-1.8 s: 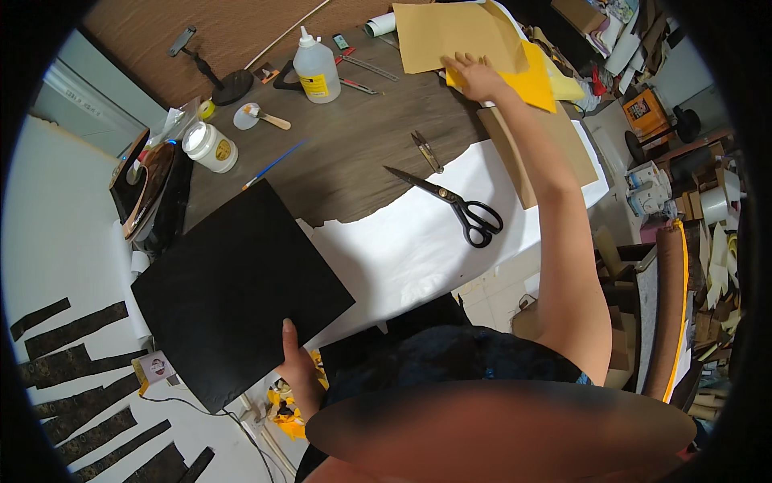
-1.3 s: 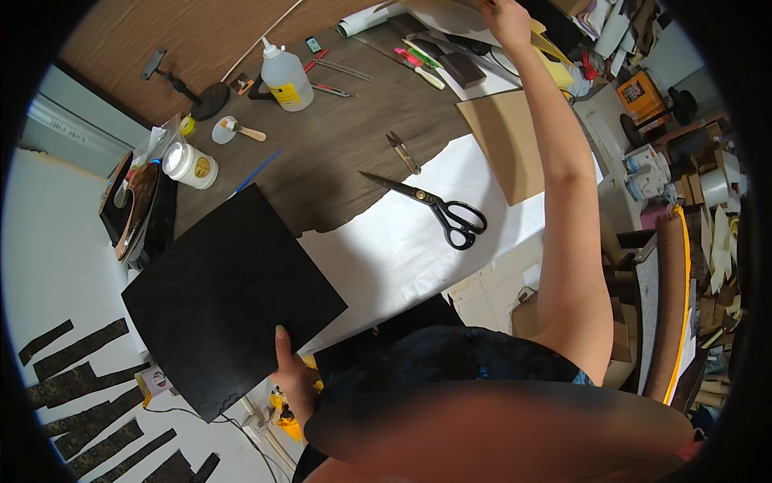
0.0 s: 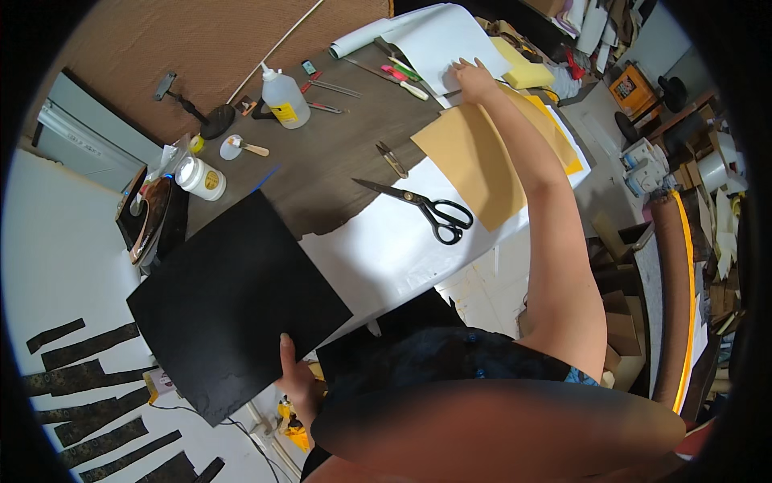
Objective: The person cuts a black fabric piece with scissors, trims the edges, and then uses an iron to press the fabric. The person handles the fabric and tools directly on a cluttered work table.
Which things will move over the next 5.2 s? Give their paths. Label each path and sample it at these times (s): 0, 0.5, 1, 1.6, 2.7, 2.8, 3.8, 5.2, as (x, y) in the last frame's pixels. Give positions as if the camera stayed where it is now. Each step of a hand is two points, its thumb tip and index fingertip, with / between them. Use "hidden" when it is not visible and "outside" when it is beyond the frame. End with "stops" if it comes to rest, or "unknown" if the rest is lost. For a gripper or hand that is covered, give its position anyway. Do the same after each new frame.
black fabric panel: (236, 307) (238, 301) (252, 294) (260, 295) (253, 289) (253, 289) (281, 305) (217, 254)
tan paper sheet: (476, 159) (476, 159) (476, 159) (476, 159) (531, 9) (524, 5) (492, 24) (492, 24)
white paper sheet: (444, 42) (471, 48) (517, 184) (502, 156) (472, 30) (470, 32) (456, 39) (456, 39)
pink lighter: (394, 72) (394, 72) (394, 72) (394, 72) (394, 72) (394, 72) (394, 72) (351, 132)
left hand: (281, 337)/(262, 327) (279, 328)/(262, 319) (296, 330)/(273, 319) (303, 333)/(276, 321) (304, 315)/(278, 305) (303, 315)/(278, 304) (335, 334)/(308, 326) (254, 276)/(234, 265)
right hand: (463, 78)/(456, 71) (535, 71)/(523, 58) (563, 139)/(549, 133) (559, 123)/(560, 128) (529, 44)/(530, 48) (528, 41)/(529, 44) (484, 78)/(483, 73) (363, 96)/(351, 137)

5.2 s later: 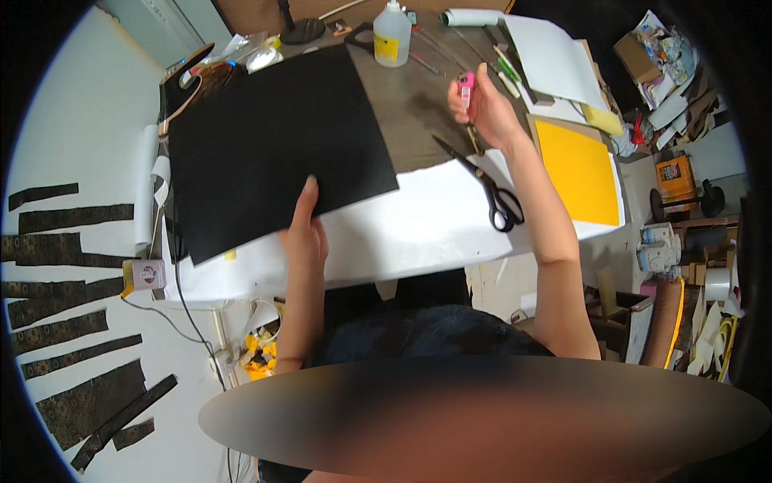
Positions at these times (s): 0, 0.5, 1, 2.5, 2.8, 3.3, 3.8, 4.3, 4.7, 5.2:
black fabric panel: (277, 147) (298, 156) (305, 160) (219, 233) (214, 228) (207, 238) (205, 243) (205, 244) (207, 241) (198, 231)
pink lighter: (466, 92) (426, 219) (421, 228) (524, 156) stops
wooden-handled glue brush: (333, 65) (333, 65) (333, 65) (333, 65) (331, 58) (279, 23) (261, 31) (252, 36) (251, 41) (278, 36)
left hand: (312, 185)/(288, 167) (312, 188)/(302, 170) (316, 196)/(314, 181) (254, 256)/(232, 241) (254, 257)/(234, 246) (248, 268)/(223, 257) (246, 274)/(222, 264) (248, 275)/(222, 266) (247, 274)/(224, 262) (227, 261)/(208, 249)
right hand: (484, 67)/(458, 96) (436, 187)/(427, 228) (432, 196)/(419, 239) (421, 94)/(420, 92) (341, 68)/(349, 60) (289, 12)/(295, 13) (257, 25)/(269, 25) (246, 30)/(256, 26) (248, 39)/(255, 31) (294, 10)/(300, 16)

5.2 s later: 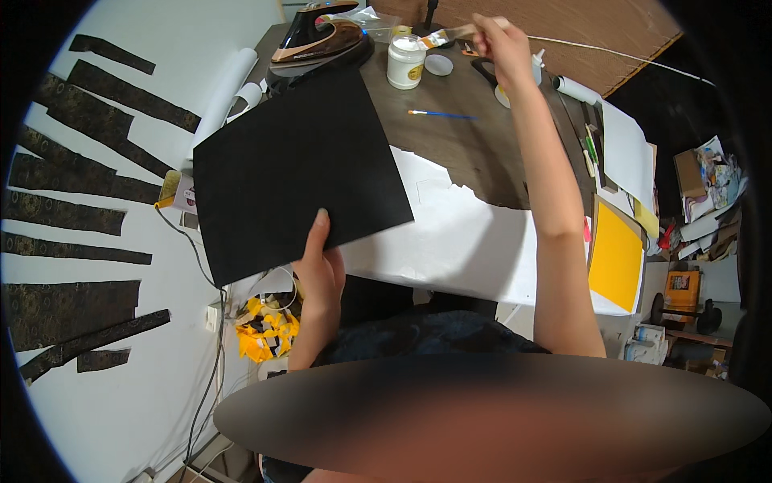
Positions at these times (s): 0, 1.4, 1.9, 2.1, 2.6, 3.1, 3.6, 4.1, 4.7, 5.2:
black fabric panel: (299, 173) (417, 185) (419, 185) (419, 185) (418, 186) (417, 186) (415, 187) (421, 176) (412, 122) (465, 151)
wooden-handled glue brush: (449, 35) (523, 246) (526, 245) (526, 245) (525, 250) (523, 249) (524, 250) (584, 121) (560, 177) (511, 252)
left hand: (323, 217)/(299, 196) (405, 226)/(412, 206) (407, 226)/(415, 206) (407, 228)/(416, 208) (405, 228)/(414, 208) (404, 226)/(412, 205) (404, 228)/(409, 204) (366, 232)/(372, 189) (429, 191)/(416, 142) (458, 206)/(462, 170)
right hand: (474, 21)/(473, 28) (505, 235)/(509, 228) (506, 235)/(510, 229) (506, 235)/(509, 229) (505, 236)/(509, 232) (502, 236)/(507, 231) (505, 238)/(509, 233) (556, 136)/(541, 136) (515, 182)/(495, 171) (516, 239)/(493, 238)

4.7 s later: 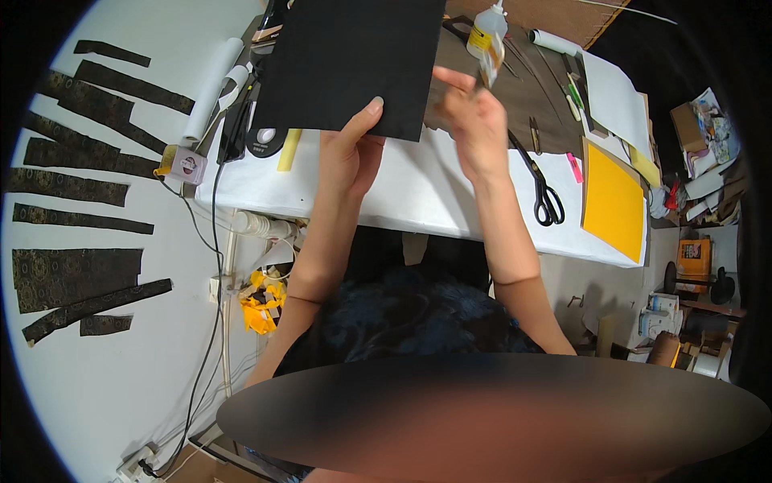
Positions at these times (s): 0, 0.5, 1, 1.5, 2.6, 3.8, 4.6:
black fabric panel: (352, 54) (403, 70) (422, 75) (423, 75) (405, 72) (396, 102) (406, 105)
wooden-handled glue brush: (489, 66) (465, 155) (463, 159) (461, 158) (562, 122) (522, 165) (505, 149)
left hand: (375, 108)/(361, 73) (402, 116)/(406, 89) (412, 121)/(421, 93) (412, 121)/(423, 95) (380, 141)/(384, 107) (402, 123)/(413, 116) (414, 129)/(421, 121)
right hand: (457, 90)/(440, 87) (479, 154)/(459, 160) (474, 157)/(456, 159) (475, 158)/(456, 162) (547, 130)/(530, 135) (515, 161)/(482, 158) (510, 155)/(482, 152)

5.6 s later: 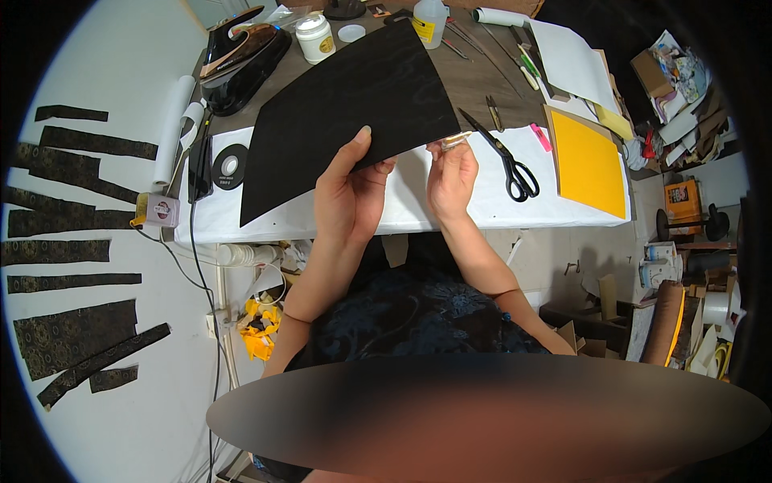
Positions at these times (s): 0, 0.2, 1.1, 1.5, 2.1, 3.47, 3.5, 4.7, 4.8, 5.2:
black fabric panel: (347, 112) (335, 107) (317, 75) (348, 73) (351, 76) (181, 139) (181, 138) (98, 286) (95, 327) (119, 302)
wooden-handled glue brush: (454, 141) (494, 121) (430, 65) (419, 154) (415, 156) (371, 38) stops
left hand: (359, 135)/(363, 126) (347, 139)/(350, 126) (322, 119)/(329, 108) (340, 117)/(343, 102) (347, 117)/(349, 98) (225, 176)/(210, 165) (225, 177)/(209, 166) (163, 278)/(142, 283) (160, 304)/(139, 312) (170, 288)/(153, 292)
right hand: (461, 144)/(434, 148) (493, 126)/(463, 123) (410, 96)/(406, 114) (436, 153)/(416, 163) (433, 155)/(411, 165) (379, 46)/(380, 45) (378, 46)/(379, 45) (423, 65)/(428, 71) (372, 84)/(380, 90) (267, 175)/(254, 179)

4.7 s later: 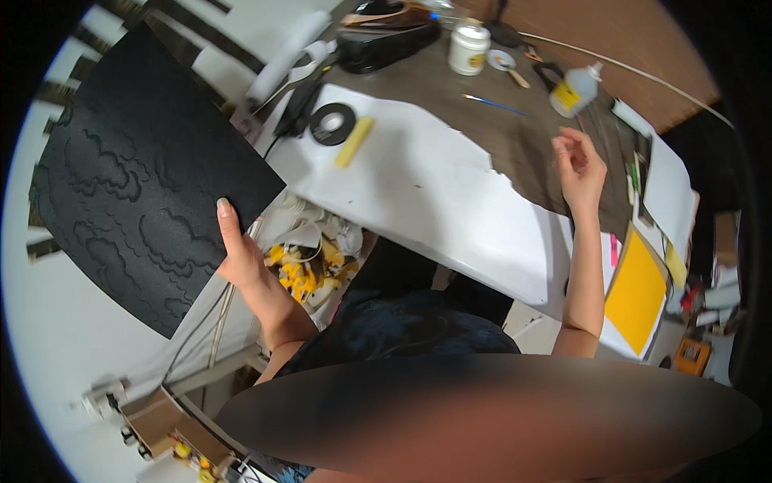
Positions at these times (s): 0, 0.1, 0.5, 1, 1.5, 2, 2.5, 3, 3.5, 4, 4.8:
black fabric panel: (147, 179) (124, 215) (160, 199) (209, 147) (225, 144) (319, 82) (356, 123) (358, 139) (348, 135) (322, 119) (257, 79)
yellow sponge strip: (353, 141) (353, 141) (345, 153) (353, 178) (403, 172) (333, 94) (251, 124) (481, 5) (524, 20) (490, 100) (429, 102)
left hand: (222, 204)/(196, 197) (204, 225)/(178, 222) (222, 212)/(200, 206) (258, 169)/(239, 153) (291, 162)/(279, 148) (352, 158)/(346, 142) (360, 183)/(351, 154) (326, 239)/(325, 206) (306, 234)/(301, 197) (298, 220)/(288, 184) (281, 146)/(267, 126)
right hand: (562, 139)/(561, 146) (511, 129)/(515, 139) (367, 152)/(351, 149) (361, 167)/(362, 158) (418, 160)/(418, 155) (382, 89)/(348, 67) (319, 64)/(274, 64) outside outside (500, 76)/(502, 80) outside

